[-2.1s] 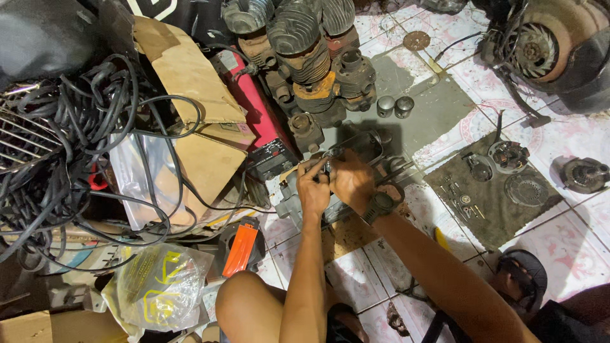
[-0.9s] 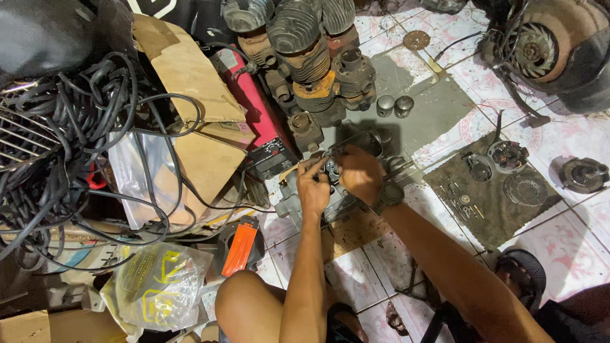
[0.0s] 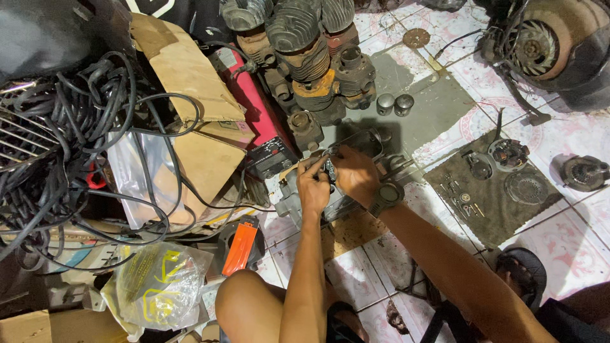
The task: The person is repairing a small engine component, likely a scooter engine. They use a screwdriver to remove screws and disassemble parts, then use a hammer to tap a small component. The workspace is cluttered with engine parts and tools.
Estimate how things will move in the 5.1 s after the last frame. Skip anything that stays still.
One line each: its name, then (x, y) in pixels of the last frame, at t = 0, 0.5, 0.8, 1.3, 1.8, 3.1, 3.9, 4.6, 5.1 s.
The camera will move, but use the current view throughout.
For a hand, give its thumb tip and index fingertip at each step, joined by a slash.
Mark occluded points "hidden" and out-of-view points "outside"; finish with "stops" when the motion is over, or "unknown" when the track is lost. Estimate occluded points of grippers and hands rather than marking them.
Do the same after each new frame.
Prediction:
small metal wrench: (330, 164) (329, 154) (328, 152) (330, 151) (330, 155) (330, 161) (330, 163) (329, 163) (329, 155)
right hand: (331, 162)/(332, 160) (338, 156)/(338, 157) (332, 152)/(329, 153) (337, 150)/(336, 149) (331, 163)/(325, 161) (331, 162)/(330, 161) (336, 166)/(333, 166) (330, 164)/(331, 170) (337, 154)/(336, 154)

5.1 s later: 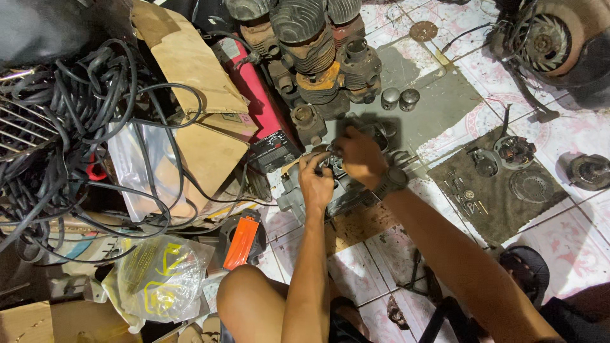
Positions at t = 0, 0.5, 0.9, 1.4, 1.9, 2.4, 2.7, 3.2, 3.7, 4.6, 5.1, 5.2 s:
right hand: (340, 149)/(339, 149) (335, 147)/(324, 147) (338, 156)/(334, 154) (336, 162)/(331, 158) (340, 165)/(330, 160) (339, 160)/(337, 165) (339, 158)/(338, 162) (340, 150)/(336, 149) (334, 141)/(330, 137) (334, 150)/(328, 142) (328, 149)/(329, 146) (327, 148)/(327, 145)

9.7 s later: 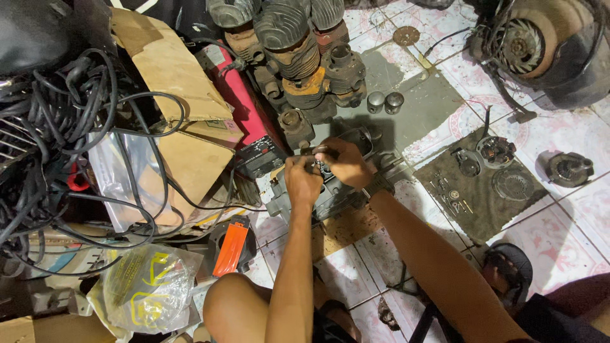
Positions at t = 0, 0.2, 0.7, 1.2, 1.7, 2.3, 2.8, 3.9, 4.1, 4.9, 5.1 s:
small metal wrench: hidden hidden hidden hidden hidden hidden hidden (437, 177) (423, 183) (420, 179) (407, 189)
left hand: (315, 167)/(315, 160) (317, 168)/(315, 163) (317, 167)/(312, 164) (317, 168)/(314, 163) (317, 165)/(313, 159) (319, 164)/(315, 159) (321, 161)/(316, 157) (449, 183)/(448, 178) (431, 186)/(430, 182) (427, 185)/(428, 184) (415, 188)/(410, 192)
right hand: (315, 151)/(314, 147) (315, 154)/(315, 149) (318, 153)/(316, 148) (318, 151)/(315, 147) (320, 155)/(315, 149) (318, 155)/(317, 150) (318, 151)/(316, 147) (510, 163)/(509, 165) (512, 163)/(506, 164) (507, 161)/(502, 166) (503, 159)/(497, 163)

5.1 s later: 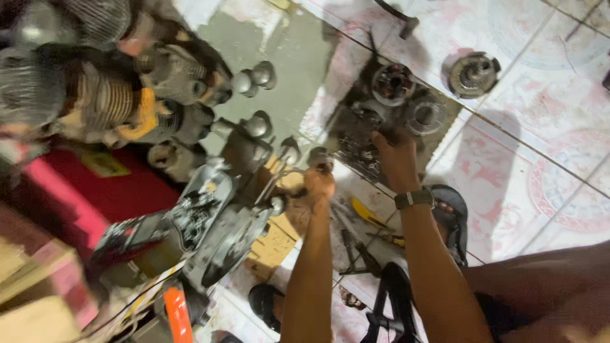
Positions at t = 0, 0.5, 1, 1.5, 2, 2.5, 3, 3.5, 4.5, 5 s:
carburetor cover with yellow float: (193, 201) (193, 201) (193, 201) (193, 201) (193, 201) (192, 198) (171, 203) (247, 238) (336, 278) (418, 158)
small metal wrench: (323, 165) (249, 215) (231, 223) (315, 234) (311, 228) hidden hidden hidden hidden hidden
left hand: (330, 161)/(329, 166) (254, 243)/(260, 235) (160, 272)/(160, 265) (234, 276)/(236, 273) (270, 269)/(268, 271) (181, 219)/(169, 215) (154, 227)/(141, 221) (224, 260)/(224, 240) (333, 327)/(323, 291) (331, 221)/(336, 208)
right hand: (374, 129)/(377, 127) (246, 218)/(242, 208) (228, 229)/(233, 220) (309, 232)/(314, 226) (309, 231)/(313, 226) (200, 228)/(199, 220) (185, 223)/(190, 211) (218, 289)/(236, 250) (340, 314)/(344, 289) (435, 179)/(439, 167)

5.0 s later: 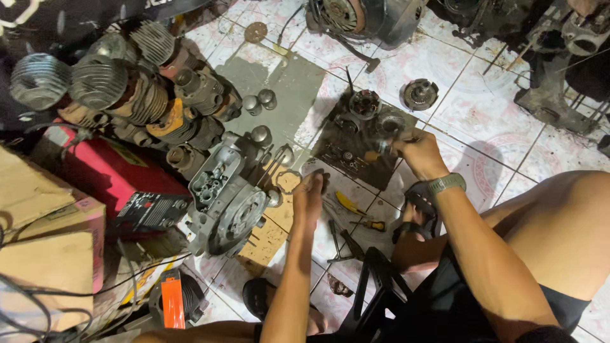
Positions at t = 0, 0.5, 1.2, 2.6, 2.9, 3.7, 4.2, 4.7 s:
carburetor cover with yellow float: (381, 143) (377, 174) (376, 179) (371, 172) (342, 183) (291, 188) (256, 208) (235, 253)
yellow and grey utility knife: (347, 202) (347, 202) (347, 202) (347, 202) (347, 202) (341, 191) (355, 131) (347, 249)
left hand: (318, 180)/(322, 174) (353, 181)/(353, 178) (354, 181)/(354, 179) (338, 189)/(336, 186) (347, 190)/(332, 175) (301, 196)/(289, 194) (273, 217)/(266, 197) (252, 253)/(245, 242)
right hand: (391, 146)/(393, 139) (387, 164)/(389, 168) (389, 174)/(394, 174) (380, 174)/(383, 182) (346, 176)/(352, 190) (340, 204)/(349, 195) (319, 149)/(322, 130) (285, 258)/(286, 243)

